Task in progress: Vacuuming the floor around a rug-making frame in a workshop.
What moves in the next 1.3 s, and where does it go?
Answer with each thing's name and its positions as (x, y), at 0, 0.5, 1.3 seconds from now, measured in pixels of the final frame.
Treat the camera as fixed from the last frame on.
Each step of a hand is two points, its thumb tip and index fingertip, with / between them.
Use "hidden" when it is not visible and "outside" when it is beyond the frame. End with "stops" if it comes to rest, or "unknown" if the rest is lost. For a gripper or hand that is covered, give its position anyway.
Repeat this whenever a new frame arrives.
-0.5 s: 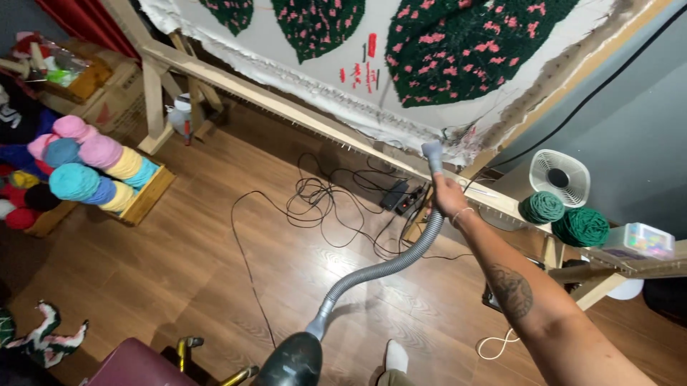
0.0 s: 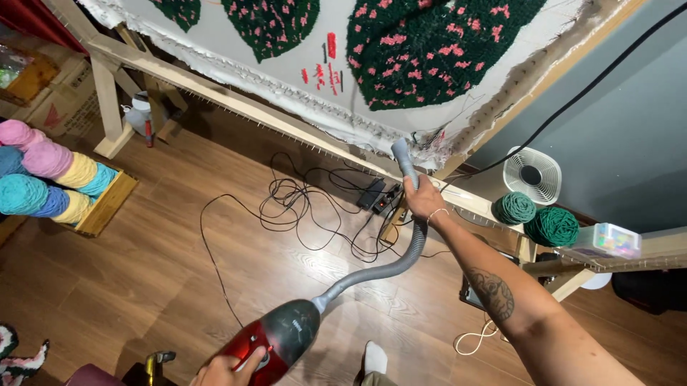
red and black handheld vacuum: (268, 343) (302, 282) (264, 277)
grey vacuum hose with nozzle: (415, 249) (444, 230) (412, 284)
left hand: (262, 352)/(243, 349) (305, 270)/(271, 283) (258, 274)/(238, 285)
right hand: (406, 177)/(417, 183) (423, 164)/(437, 169) (396, 223)/(408, 223)

